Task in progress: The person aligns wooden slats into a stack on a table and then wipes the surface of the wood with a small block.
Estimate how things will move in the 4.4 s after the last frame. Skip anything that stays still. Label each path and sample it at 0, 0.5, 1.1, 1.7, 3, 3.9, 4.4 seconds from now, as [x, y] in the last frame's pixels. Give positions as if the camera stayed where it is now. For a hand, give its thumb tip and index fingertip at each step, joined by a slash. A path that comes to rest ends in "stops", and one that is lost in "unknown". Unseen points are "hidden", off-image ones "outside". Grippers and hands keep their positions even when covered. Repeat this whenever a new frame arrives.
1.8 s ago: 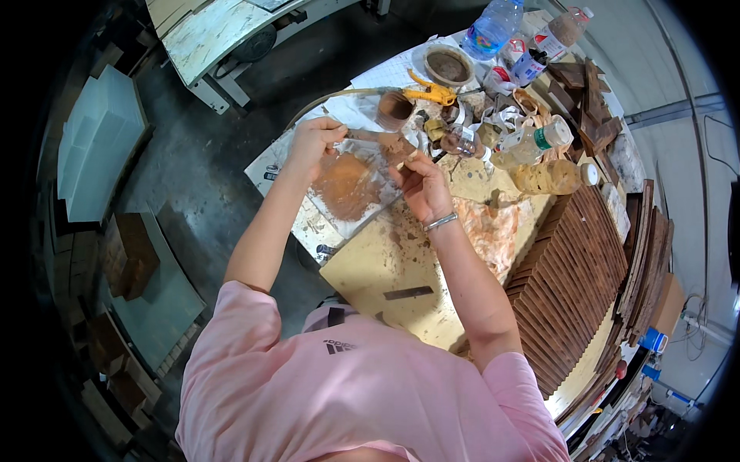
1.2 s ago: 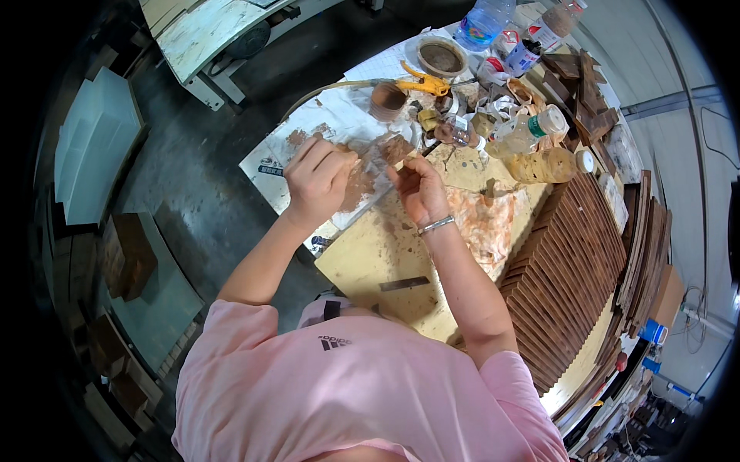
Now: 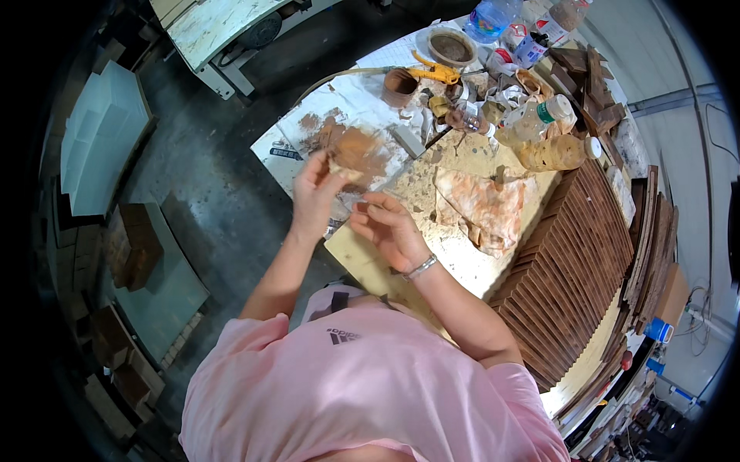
small yellow sponge block with brown stain: [343, 174] [348, 169] [350, 165] [351, 169] [388, 155] [558, 372] [554, 368]
left hand: [349, 178]/[345, 150] [342, 181]/[357, 169] [340, 172]/[351, 160] [343, 170]/[353, 160] [373, 154]/[385, 145] [550, 372]/[562, 372] [547, 370]/[557, 369]
right hand: [373, 209]/[368, 196] [419, 261]/[411, 253] [413, 271]/[407, 267] [415, 292]/[410, 288] [476, 356]/[474, 353] [525, 372]/[556, 363] [526, 372]/[554, 363]

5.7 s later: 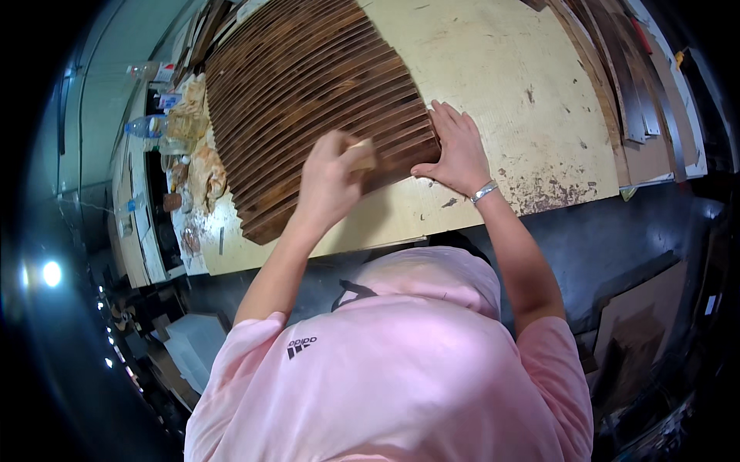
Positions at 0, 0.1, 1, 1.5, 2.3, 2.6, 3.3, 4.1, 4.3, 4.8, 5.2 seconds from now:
small yellow sponge block with brown stain: [362, 154] [421, 137] [247, 208] [366, 119] [278, 174] [296, 156] [404, 81] [369, 116] [277, 168] [229, 208] [225, 220]
left hand: [360, 169]/[375, 152] [409, 158]/[423, 143] [251, 220]/[252, 199] [366, 126]/[377, 104] [256, 171]/[273, 166] [281, 158]/[289, 138] [406, 95]/[398, 70] [365, 128]/[354, 109] [281, 174]/[269, 162] [242, 206]/[230, 196] [234, 217]/[224, 208]

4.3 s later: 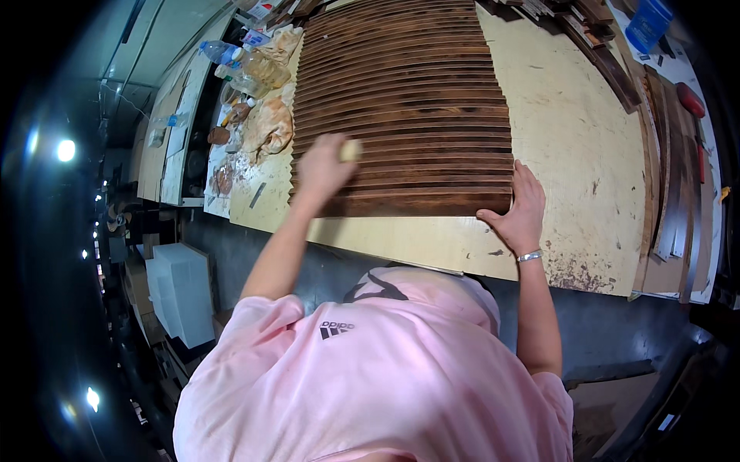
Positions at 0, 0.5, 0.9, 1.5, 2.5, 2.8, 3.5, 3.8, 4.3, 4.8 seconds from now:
small yellow sponge block with brown stain: [350, 151] [284, 168] [275, 177] [318, 179] [503, 109] [362, 132] [505, 99] [335, 125] [518, 126] [313, 123]
left hand: [352, 160]/[345, 143] [298, 171]/[290, 157] [286, 178]/[278, 165] [306, 184]/[302, 171] [496, 125]/[496, 107] [375, 135]/[368, 119] [499, 105]/[495, 88] [339, 132]/[327, 120] [507, 129]/[507, 113] [324, 126]/[313, 116]
right hand: [480, 213]/[514, 168] [483, 214]/[518, 164] [487, 215]/[521, 164] [492, 219]/[529, 170] [478, 216]/[513, 170] stops

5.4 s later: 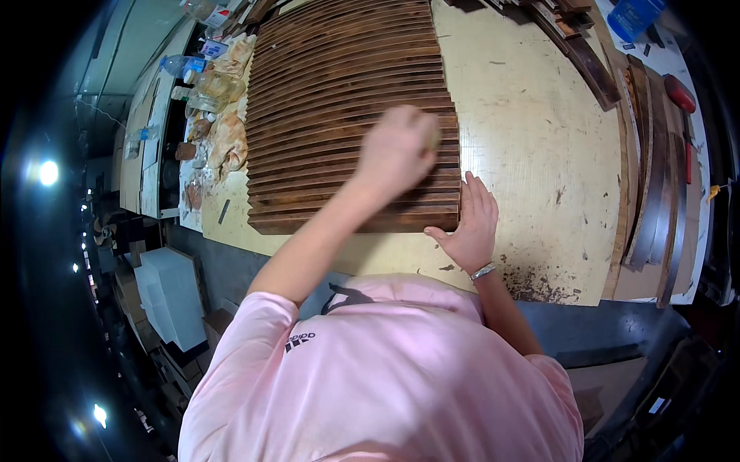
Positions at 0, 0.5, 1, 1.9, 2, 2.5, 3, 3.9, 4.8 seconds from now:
small yellow sponge block with brown stain: [432, 139] hidden hidden hidden hidden [237, 187] [255, 155] [224, 153] [330, 131]
left hand: [426, 147]/[430, 127] [455, 173]/[463, 160] [450, 156]/[458, 142] [453, 185]/[458, 173] [420, 185]/[426, 169] [247, 190]/[242, 175] [264, 159]/[257, 142] [219, 145]/[224, 144] [331, 136]/[330, 120]

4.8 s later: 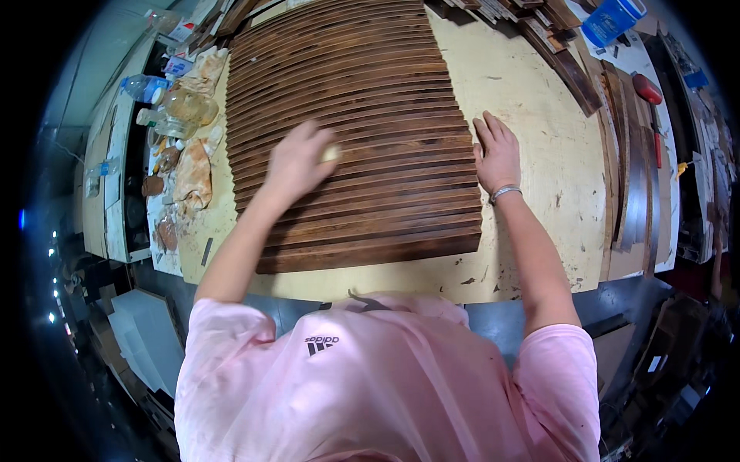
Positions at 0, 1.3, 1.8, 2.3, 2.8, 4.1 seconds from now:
small yellow sponge block with brown stain: [331, 154] [249, 176] [423, 167] [253, 189] [450, 291] [452, 87]
left hand: [332, 158]/[330, 141] [259, 179]/[250, 160] [415, 170]/[418, 151] [254, 196]/[250, 179] [451, 365]/[467, 355] [450, 99]/[449, 79]

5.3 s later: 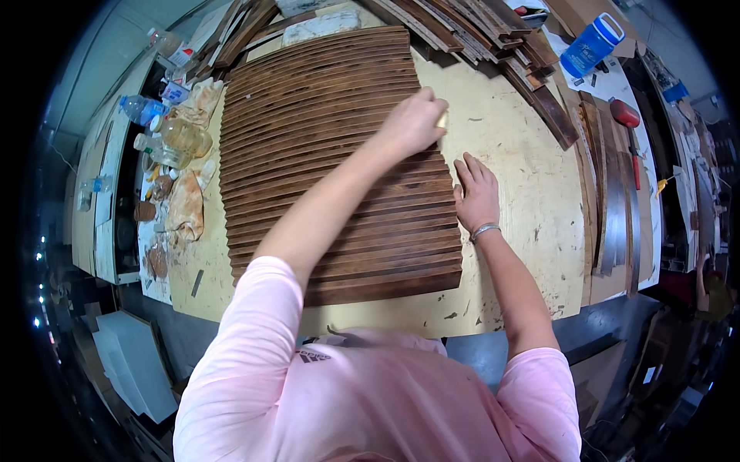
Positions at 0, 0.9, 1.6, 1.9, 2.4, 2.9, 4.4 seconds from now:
small yellow sponge block with brown stain: [442, 120] [428, 129] [231, 164] [435, 109] [209, 167] [373, 145] [261, 161]
left hand: [433, 128]/[433, 110] [422, 138]/[426, 118] [233, 169]/[230, 152] [424, 114]/[431, 97] [216, 169]/[218, 157] [361, 148]/[367, 134] [249, 169]/[254, 154]

